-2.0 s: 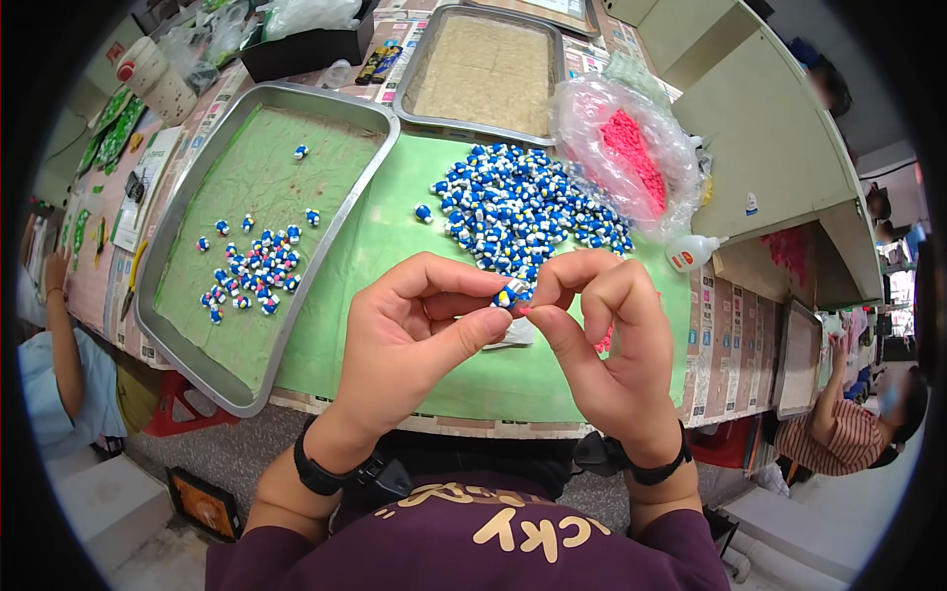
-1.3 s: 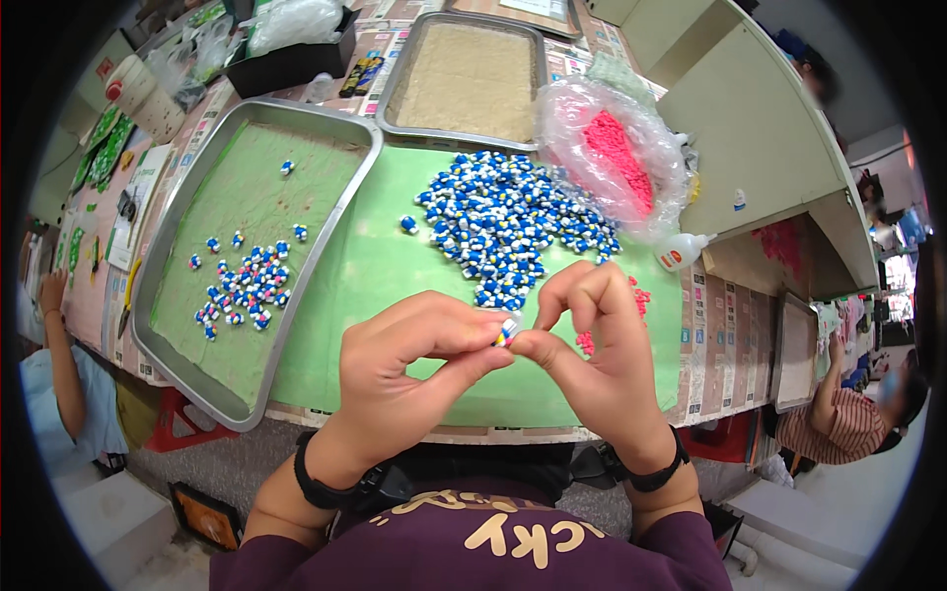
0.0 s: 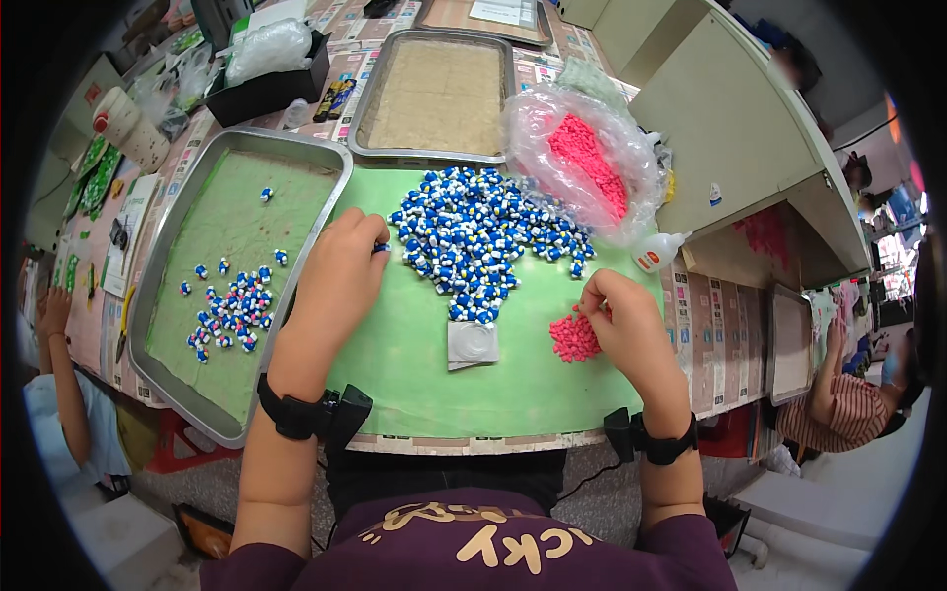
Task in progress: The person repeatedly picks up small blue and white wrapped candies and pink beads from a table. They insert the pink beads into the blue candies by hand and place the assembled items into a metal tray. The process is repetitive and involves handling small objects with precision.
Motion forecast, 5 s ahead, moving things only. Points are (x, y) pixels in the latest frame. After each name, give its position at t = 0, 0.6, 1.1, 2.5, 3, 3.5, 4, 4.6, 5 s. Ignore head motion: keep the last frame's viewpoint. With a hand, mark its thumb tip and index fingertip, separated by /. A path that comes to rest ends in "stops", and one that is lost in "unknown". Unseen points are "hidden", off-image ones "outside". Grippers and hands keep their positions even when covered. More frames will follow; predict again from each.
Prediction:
blue and white candy: (380, 248) (379, 273) hidden (410, 308) (461, 322) (456, 331) (256, 290) hidden hidden
small pink bead: hidden hidden hidden (485, 336) (460, 328) hidden hidden hidden hidden
left hand: (378, 251)/(378, 235) (371, 279)/(388, 265) (493, 364)/(508, 355) (402, 327)/(400, 290) (452, 345)/(435, 316) (451, 358)/(434, 348) (260, 298)/(253, 295) (417, 281)/(420, 257) (427, 281)/(422, 264)
right hand: (593, 305)/(596, 302) (583, 300)/(586, 297) (530, 351)/(546, 360) (506, 326)/(509, 322) (472, 326)/(513, 328) (459, 344)/(513, 330) (634, 270)/(646, 267) (602, 282)/(608, 276) (556, 303)/(579, 304)

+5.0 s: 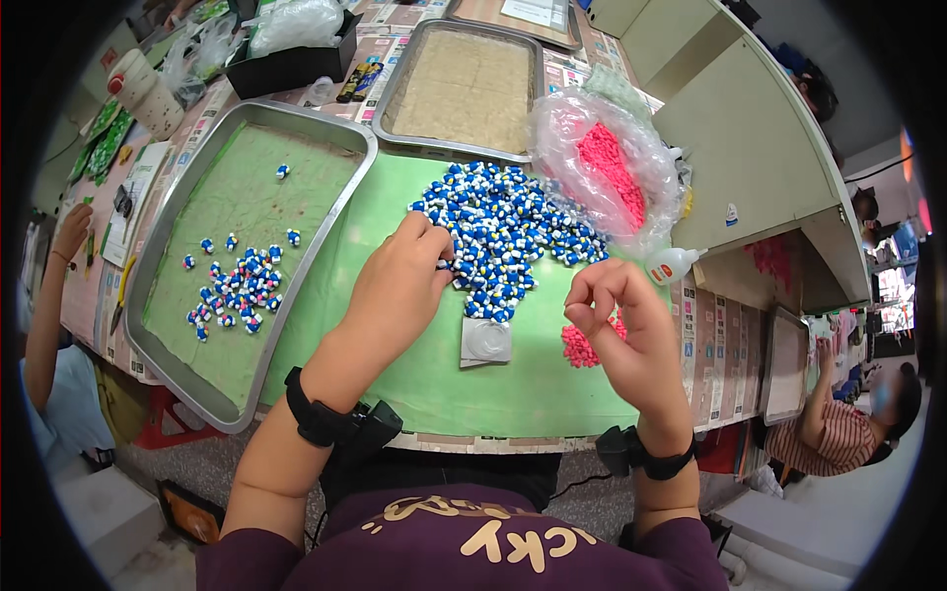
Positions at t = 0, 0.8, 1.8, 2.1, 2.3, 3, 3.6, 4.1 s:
blue and white candy: (444, 263) hidden (400, 311) (398, 305) (429, 311) (492, 302) (493, 326) (229, 256)
small pink bead: hidden hidden hidden hidden (508, 336) (508, 315) hidden hidden
left hand: (443, 274)/(440, 257) (511, 372)/(524, 364) (415, 330)/(419, 279) (408, 328)/(411, 283) (432, 330)/(439, 293) (479, 329)/(476, 293) (480, 346)/(475, 320) (230, 266)/(221, 253)
right hand: (576, 308)/(600, 311) (533, 370)/(581, 376) (538, 333)/(537, 336) (532, 333)/(525, 335) (534, 334)/(537, 337) (512, 314)/(561, 333) (512, 328)/(573, 332) (633, 293)/(642, 289)

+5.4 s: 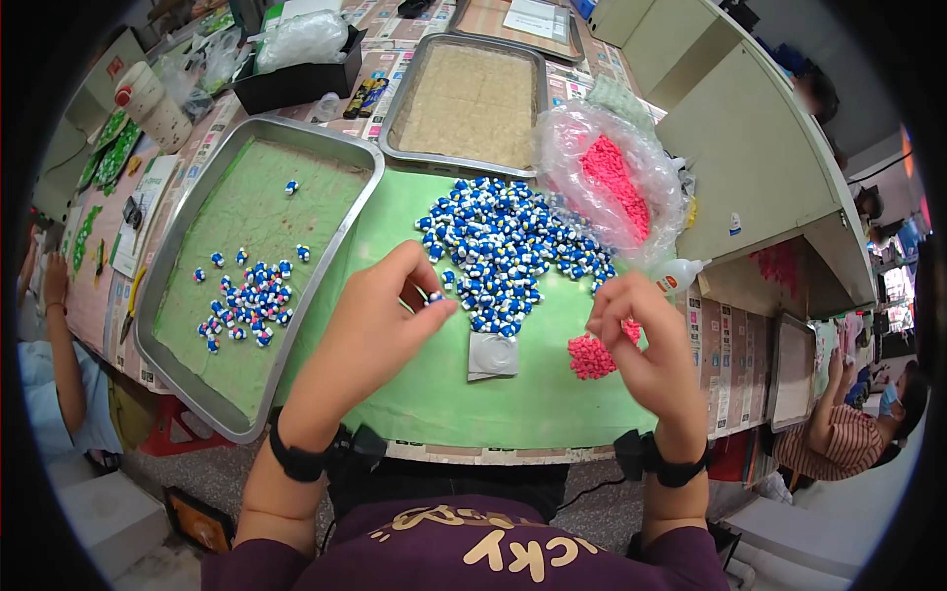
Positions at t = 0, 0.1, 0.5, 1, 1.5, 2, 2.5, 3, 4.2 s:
blue and white candy: (436, 297) (466, 319) (455, 315) (441, 310) (395, 296) (498, 315) (505, 325) (277, 283) hidden
left hand: (447, 307)/(439, 292) (484, 332)/(484, 319) (523, 379)/(530, 377) (438, 325)/(453, 296) (395, 312)/(397, 275) (494, 344)/(480, 303) (496, 352)/(491, 328) (285, 289)/(275, 277) (472, 315)/(483, 299)
right hand: (601, 335)/(611, 333) (574, 367)/(596, 372) (542, 399)/(574, 413) (543, 347)/(547, 352) (539, 347)/(534, 351) (522, 332)/(565, 347) (511, 335)/(555, 345) (630, 304)/(647, 305) (592, 318)/(609, 318)

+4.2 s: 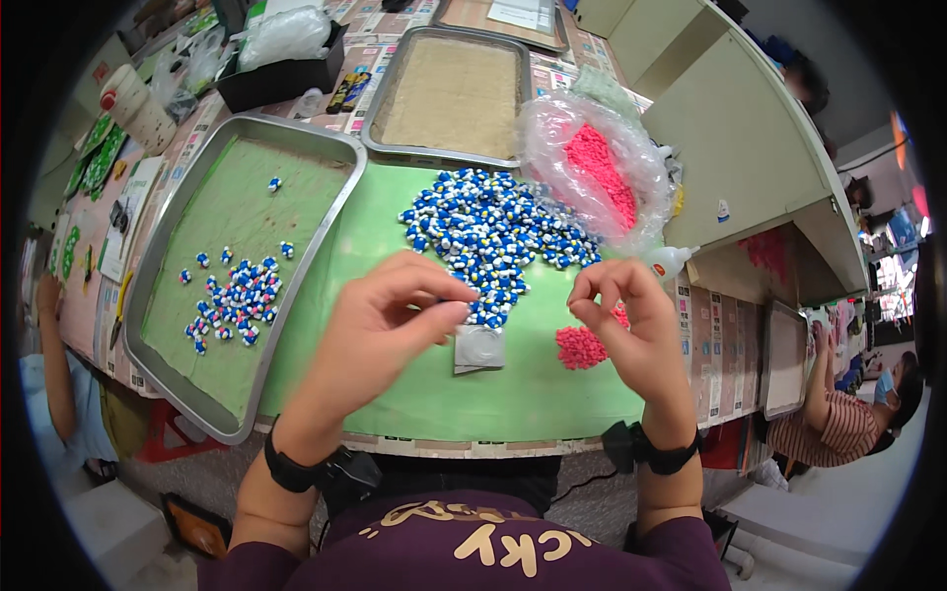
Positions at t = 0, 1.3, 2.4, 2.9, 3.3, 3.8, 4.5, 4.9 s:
blue and white candy: hidden (376, 290) (468, 306) (476, 337) hidden hidden hidden hidden
small pink bead: hidden hidden hidden hidden hidden hidden (540, 352) (518, 372)
left hand: (458, 307)/(468, 291) (379, 300)/(387, 266) (468, 333)/(460, 302) (462, 354)/(461, 337) (231, 292)/(226, 282) (417, 256)/(415, 241) (442, 336)/(456, 317) (498, 378)/(508, 367)
right hand: (580, 308)/(597, 308) (522, 332)/(506, 337) (489, 313)/(521, 321) (502, 328)/(560, 310) (599, 310)/(605, 306) (584, 310)/(586, 309) (543, 357)/(567, 362) (527, 373)/(561, 385)

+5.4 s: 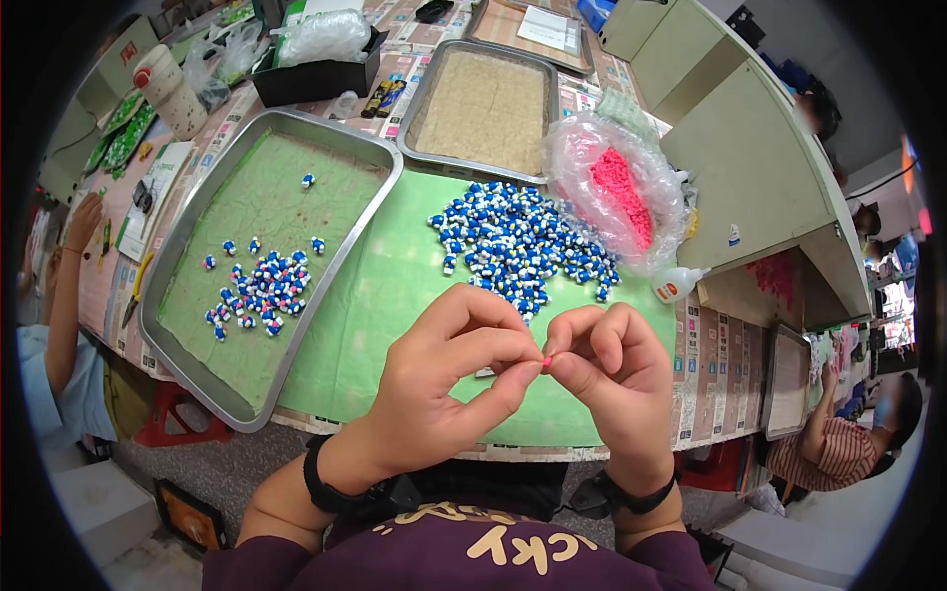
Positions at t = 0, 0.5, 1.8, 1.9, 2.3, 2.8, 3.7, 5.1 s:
blue and white candy: hidden (416, 299) (512, 314) (509, 318) (269, 259) hidden hidden hidden
blue and white candy: (448, 264) (448, 264) (448, 264) (448, 264) (448, 264) (450, 263) hidden (452, 311)
small pink bead: hidden hidden hidden hidden hidden hidden (560, 374) (518, 342)
left hand: (524, 370)/(533, 359) (421, 312)/(425, 276) (503, 341)/(508, 307) (500, 345)/(505, 314) (280, 271)/(275, 250) (438, 269)/(440, 249) (544, 382)/(549, 378) (452, 329)/(460, 291)
right hand: (553, 365)/(605, 365) (546, 342)/(541, 345) (519, 326)/(559, 342) (519, 328)/(564, 337) (635, 312)/(647, 313) (610, 318)/(614, 318) (558, 378)/(597, 389) (539, 340)/(548, 336)

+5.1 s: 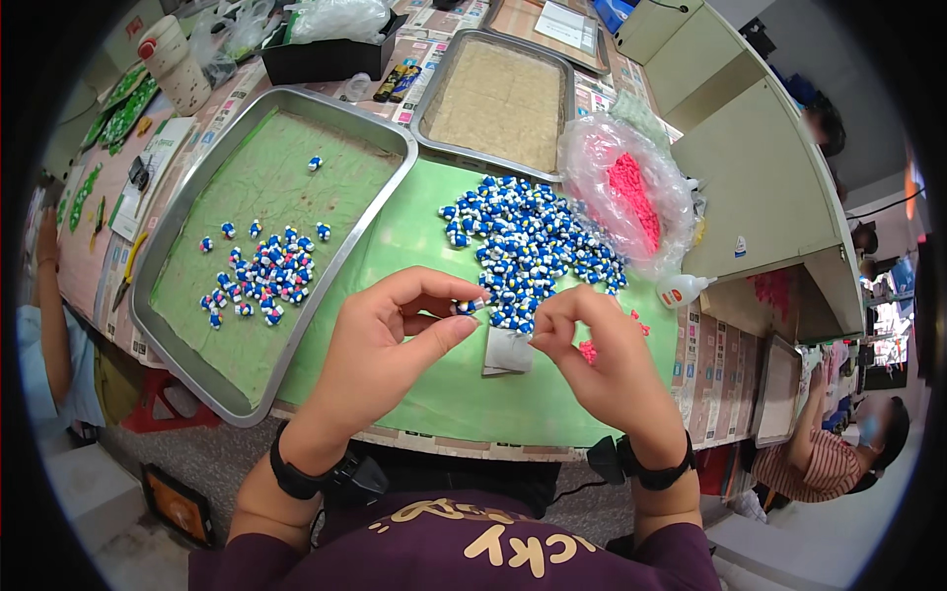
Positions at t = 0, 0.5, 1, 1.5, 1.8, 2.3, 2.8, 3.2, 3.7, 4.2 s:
blue and white candy: (468, 307) (531, 315) (539, 335) (277, 271) hidden hidden hidden hidden hidden hidden
small pink bead: hidden hidden hidden hidden hidden hidden hidden (564, 358) (553, 347) (545, 343)
left hand: (466, 325)/(475, 287) (520, 344)/(510, 308) (516, 359)/(521, 341) (280, 270)/(273, 263) (381, 249)/(383, 228) (458, 250)/(465, 240) (549, 356)/(566, 358) (550, 365)/(558, 355) (542, 346)/(542, 333) (534, 349)/(538, 335)
right hand: (550, 340)/(562, 337) (549, 329)/(596, 337) (541, 343)/(590, 333) (634, 318)/(642, 314) (625, 320)/(631, 318) (621, 312)/(634, 314) (564, 364)/(593, 371) (566, 364)/(601, 372) (561, 351)/(598, 361) (553, 347)/(591, 359)

